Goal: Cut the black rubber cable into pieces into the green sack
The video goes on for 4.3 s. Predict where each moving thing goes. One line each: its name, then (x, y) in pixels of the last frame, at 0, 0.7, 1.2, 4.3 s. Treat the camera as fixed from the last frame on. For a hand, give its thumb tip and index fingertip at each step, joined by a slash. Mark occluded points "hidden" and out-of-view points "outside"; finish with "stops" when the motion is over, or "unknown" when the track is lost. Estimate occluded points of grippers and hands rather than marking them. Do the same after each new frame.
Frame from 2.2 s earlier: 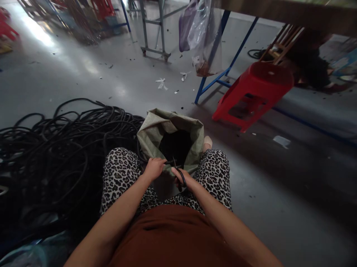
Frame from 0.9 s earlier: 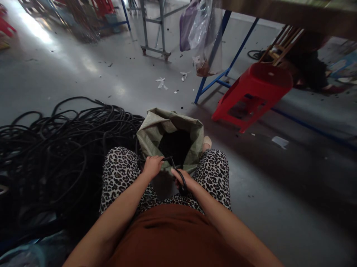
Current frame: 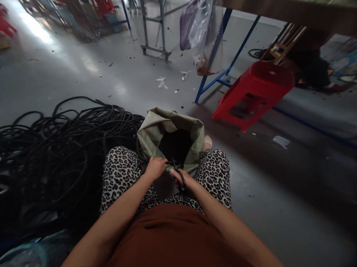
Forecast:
black rubber cable: (168, 162) (170, 164) (168, 161) (132, 134)
left hand: (166, 165)/(168, 162) (167, 165)/(169, 163) (165, 164)/(167, 161) (132, 136)/(134, 135)
right hand: (170, 170)/(172, 175) (172, 169)/(173, 175) (173, 171)/(175, 176) (146, 182)/(146, 181)

